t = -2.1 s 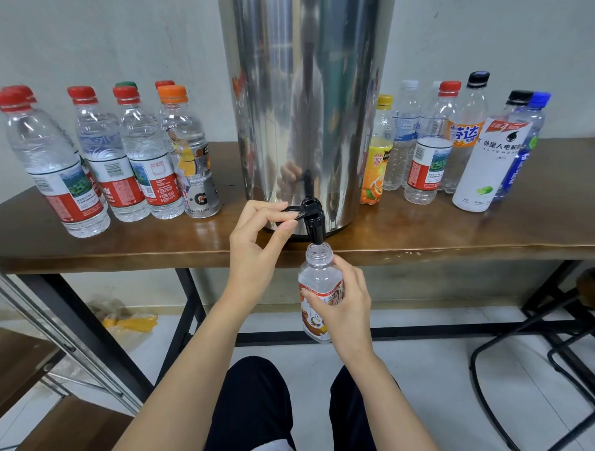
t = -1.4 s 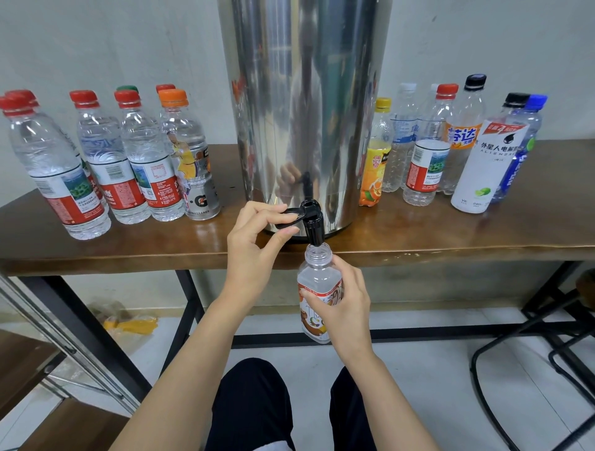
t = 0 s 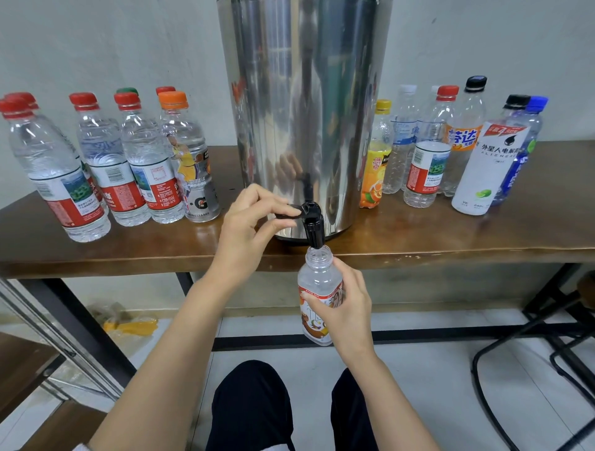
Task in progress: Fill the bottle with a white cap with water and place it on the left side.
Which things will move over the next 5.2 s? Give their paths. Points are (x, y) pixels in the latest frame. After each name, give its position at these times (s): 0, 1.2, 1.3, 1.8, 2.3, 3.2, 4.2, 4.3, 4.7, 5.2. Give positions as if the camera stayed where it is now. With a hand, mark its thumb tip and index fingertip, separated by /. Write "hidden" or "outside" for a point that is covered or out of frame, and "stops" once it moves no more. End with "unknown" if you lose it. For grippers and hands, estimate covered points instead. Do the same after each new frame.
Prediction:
clear tea bottle with illustrated label: (320, 296) (447, 219) (456, 203) (441, 188) stops
black dispenser tap lever: (290, 212) (304, 192) (304, 192) (304, 192) (304, 192) (304, 192) (304, 192) (304, 192) hidden hidden
left hand: (293, 215)/(299, 206) (393, 191)/(401, 175) (397, 193)/(405, 171) (402, 209)/(398, 182) (401, 216)/(402, 196) (397, 218)/(400, 198) (404, 217)/(399, 211) (413, 230)/(408, 226) (530, 319)/(529, 310) (523, 365)/(532, 352)
right hand: (303, 297)/(326, 259) (428, 210)/(472, 171) (439, 193)/(483, 156) (442, 177)/(470, 152) (454, 212)/(447, 209) (456, 213)/(447, 221) (449, 246)/(448, 239) (458, 255)/(459, 246) (550, 323)/(553, 312) (583, 370)/(590, 371)

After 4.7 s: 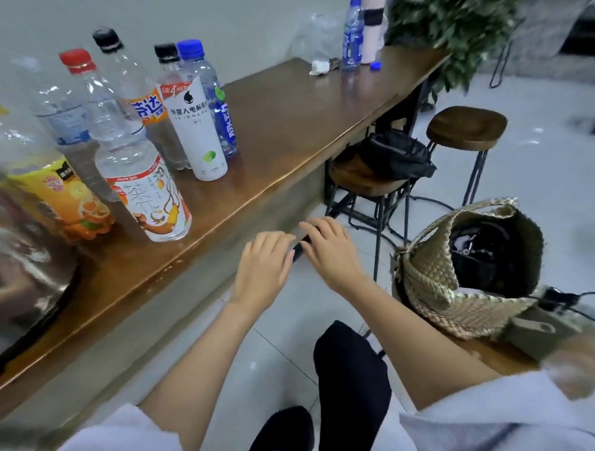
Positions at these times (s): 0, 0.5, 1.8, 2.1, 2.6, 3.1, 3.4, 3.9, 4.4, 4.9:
white bottle cap: (252, 365) (252, 365) (252, 365) (252, 365) (252, 365) (255, 366) (258, 362) (287, 334) (325, 306) (334, 281)
left hand: (290, 250)/(289, 240) (318, 267)/(319, 254) (282, 318)/(281, 307) (266, 338)/(265, 328) (255, 372)/(253, 357) (257, 371)/(256, 361) (258, 365)/(258, 358) (288, 338)/(287, 329) (325, 308)/(326, 298) (337, 285)/(335, 276)
right hand: (305, 240)/(306, 227) (343, 247)/(348, 242) (306, 315)/(311, 309) (287, 335)/(292, 326) (272, 361)/(275, 344) (277, 364)/(280, 348) (282, 362)/(286, 345) (297, 350)/(302, 336) (327, 316)/(331, 303) (341, 301)/(348, 281)

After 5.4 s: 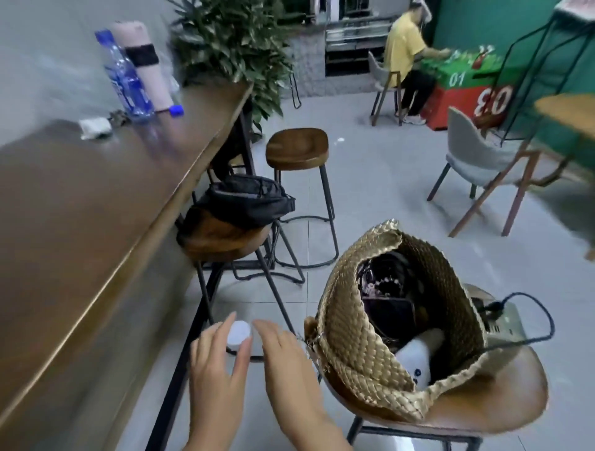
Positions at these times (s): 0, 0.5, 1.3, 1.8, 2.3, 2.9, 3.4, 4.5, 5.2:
white bottle cap: (238, 333) (79, 228) hidden hidden hidden hidden hidden hidden hidden
left hand: (248, 332)/(237, 314) (135, 234)/(79, 179) unknown
right hand: (274, 352)/(250, 310) (164, 237)/(131, 207) outside unknown

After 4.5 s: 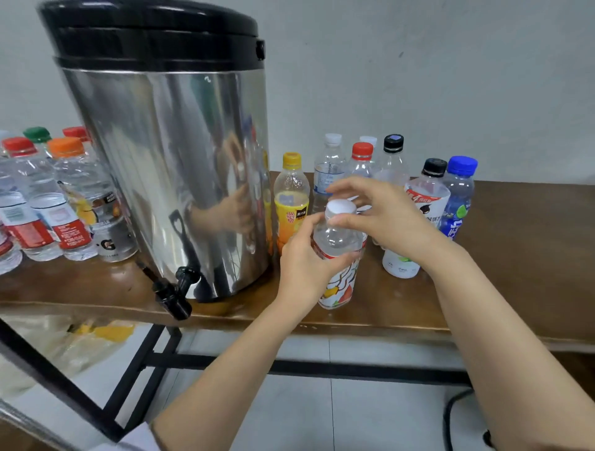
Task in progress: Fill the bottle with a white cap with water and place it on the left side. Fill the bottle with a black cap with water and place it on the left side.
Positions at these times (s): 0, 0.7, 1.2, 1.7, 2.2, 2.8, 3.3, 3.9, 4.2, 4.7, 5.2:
clear tea bottle with illustrated label: (338, 258) (161, 217) outside outside outside stops
white bottle cap: (340, 209) (159, 92) outside outside outside outside stops
white-label bottle with lime picture: (416, 223) (416, 223) (416, 223) (416, 223) (416, 223) (416, 223) (416, 223) (416, 223) (416, 225) (378, 256) (241, 335)
black bottle cap: (434, 166) (434, 166) (434, 166) (434, 166) (434, 166) (434, 166) (434, 166) (434, 166) (437, 167) (395, 191) (234, 275)
left hand: (357, 252)/(330, 215) (188, 180)/(142, 119) outside outside (27, 259)/outside outside (110, 280)/(109, 251) (401, 219)/(399, 207) (410, 222)/(405, 209) (398, 257)/(369, 227) (259, 352)/(235, 285)
right hand: (325, 222)/(324, 193) (146, 109)/(160, 59) outside (28, 273)/(28, 248) (59, 272)/(51, 249) (32, 277)/(41, 246) (189, 297)/(189, 263) (412, 243)/(440, 213) (419, 245)/(446, 218) (407, 258)/(409, 229) (194, 263)/(262, 278)

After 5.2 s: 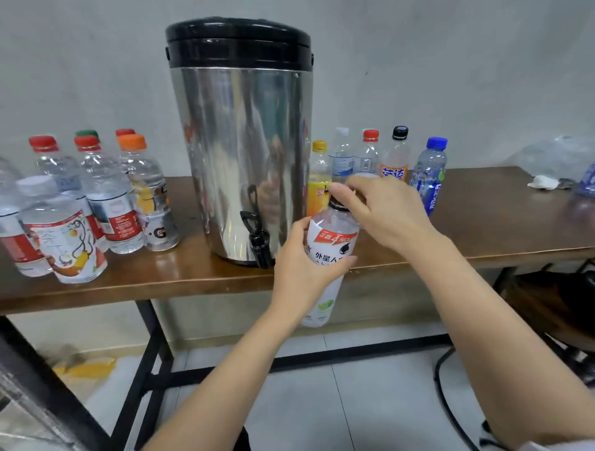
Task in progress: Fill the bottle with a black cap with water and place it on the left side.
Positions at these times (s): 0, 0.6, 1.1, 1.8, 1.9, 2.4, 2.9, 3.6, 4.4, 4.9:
white-label bottle with lime picture: (327, 260) (283, 309) (283, 310) (289, 317) (289, 321) (269, 333) (267, 321) (265, 322) stops
black bottle cap: (340, 199) (286, 250) (287, 254) (293, 261) (290, 256) (313, 256) (299, 258) stops
black dispenser tap lever: (250, 222) (250, 222) (250, 222) (250, 222) (250, 222) (250, 222) (250, 222) (250, 220) (256, 249) (272, 246)
left hand: (354, 259)/(321, 222) (308, 302)/(277, 266) (308, 301)/(280, 268) (311, 313)/(285, 279) (311, 318)/(285, 285) (286, 325)/(262, 301) (285, 314)/(260, 287) (284, 313)/(256, 283) (286, 311)/(252, 275) (283, 312)/(255, 276)
right hand: (328, 184)/(350, 206) (271, 246)/(283, 237) (283, 244)/(276, 223) (290, 262)/(288, 253) (291, 260)/(282, 248) (311, 261)/(311, 244) (294, 226)/(291, 214) (240, 223)/(244, 205) (234, 257)/(262, 251) (262, 253)/(266, 237)

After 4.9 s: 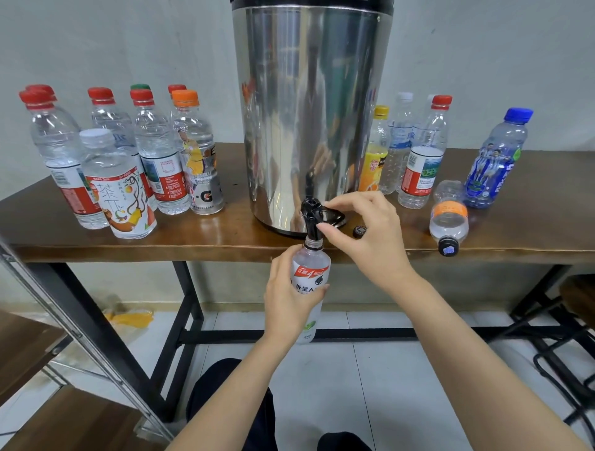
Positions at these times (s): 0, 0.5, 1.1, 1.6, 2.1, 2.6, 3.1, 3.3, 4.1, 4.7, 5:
right hand: (321, 223)/(325, 207) (337, 215)/(335, 210) (332, 213)/(336, 211) stops

